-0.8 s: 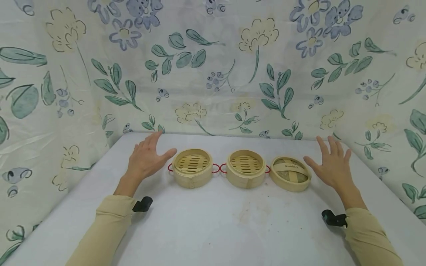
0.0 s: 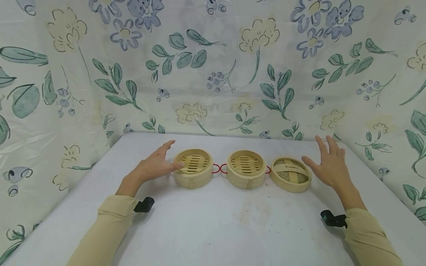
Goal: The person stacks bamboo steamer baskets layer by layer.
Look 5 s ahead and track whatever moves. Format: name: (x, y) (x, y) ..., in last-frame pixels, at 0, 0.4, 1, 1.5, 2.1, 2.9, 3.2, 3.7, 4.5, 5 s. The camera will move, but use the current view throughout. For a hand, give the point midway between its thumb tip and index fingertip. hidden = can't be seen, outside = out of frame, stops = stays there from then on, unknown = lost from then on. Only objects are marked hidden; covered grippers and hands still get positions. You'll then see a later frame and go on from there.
left hand: (170, 151) (175, 157) (178, 160) unknown
right hand: (298, 146) (296, 146) (290, 145) (282, 146) (259, 153) (242, 163) (238, 163) stops

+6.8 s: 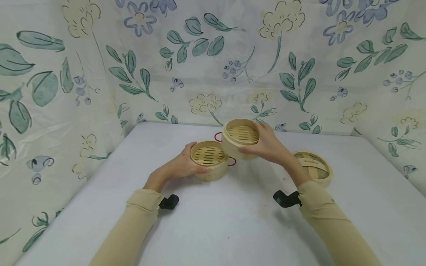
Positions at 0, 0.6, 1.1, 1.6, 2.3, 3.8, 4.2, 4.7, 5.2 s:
bamboo steamer basket with red handles: (241, 138) (216, 141) (206, 145) (206, 147) stops
right hand: (233, 135) (209, 137) (198, 141) (198, 143) (198, 143) (240, 150) (247, 152) (263, 154) (275, 157)

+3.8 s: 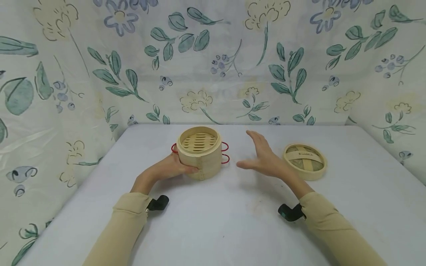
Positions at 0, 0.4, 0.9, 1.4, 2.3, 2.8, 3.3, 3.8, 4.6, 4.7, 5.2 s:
woven bamboo steamer lid: (305, 161) (305, 161) (305, 161) (305, 161) (303, 160) (304, 160) (303, 161) (303, 161) (301, 159) (301, 157) (294, 154)
right hand: (231, 147) (239, 149) (255, 150) (268, 152) (282, 157) (282, 160) (281, 161) (281, 160) (281, 156) (281, 155) (273, 151)

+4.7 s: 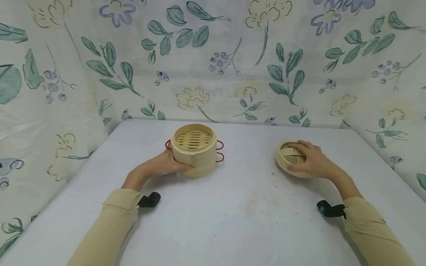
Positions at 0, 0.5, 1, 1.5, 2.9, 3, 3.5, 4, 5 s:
woven bamboo steamer lid: (296, 159) (289, 156) (280, 151) (259, 145) (193, 129) (192, 132) stops
right hand: (276, 156) (269, 152) (259, 146) (240, 141) (172, 124) (171, 126) stops

